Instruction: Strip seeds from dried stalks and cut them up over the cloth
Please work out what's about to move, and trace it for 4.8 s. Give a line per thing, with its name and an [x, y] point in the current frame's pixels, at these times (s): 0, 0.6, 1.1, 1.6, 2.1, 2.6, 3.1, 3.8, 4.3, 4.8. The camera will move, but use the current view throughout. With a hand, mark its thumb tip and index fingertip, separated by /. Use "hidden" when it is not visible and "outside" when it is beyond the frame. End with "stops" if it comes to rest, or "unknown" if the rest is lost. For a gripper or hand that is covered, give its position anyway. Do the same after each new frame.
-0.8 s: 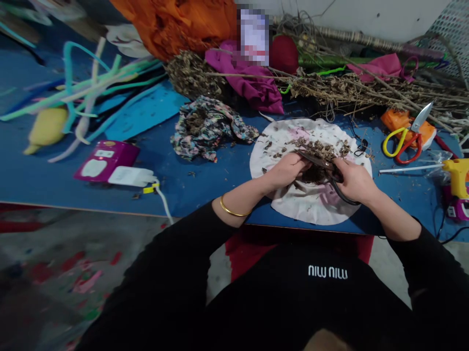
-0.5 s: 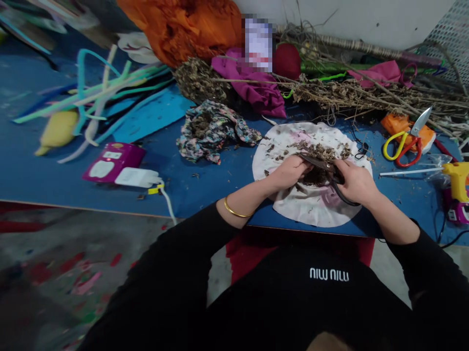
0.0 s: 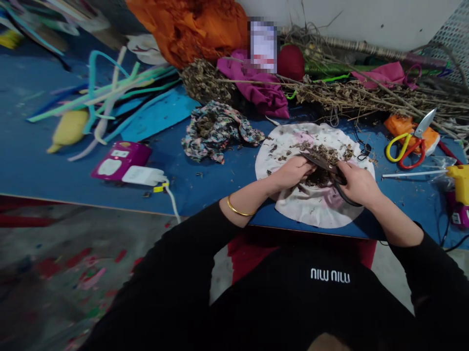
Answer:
left hand: [319, 166]/[310, 173] [320, 164]/[313, 173] [315, 163]/[310, 165] [319, 165]/[313, 166] [315, 165]/[313, 170] [315, 163]/[311, 171] [315, 166]/[311, 174] [314, 159]/[314, 163] [316, 161]/[314, 164] [314, 165]/[313, 169]

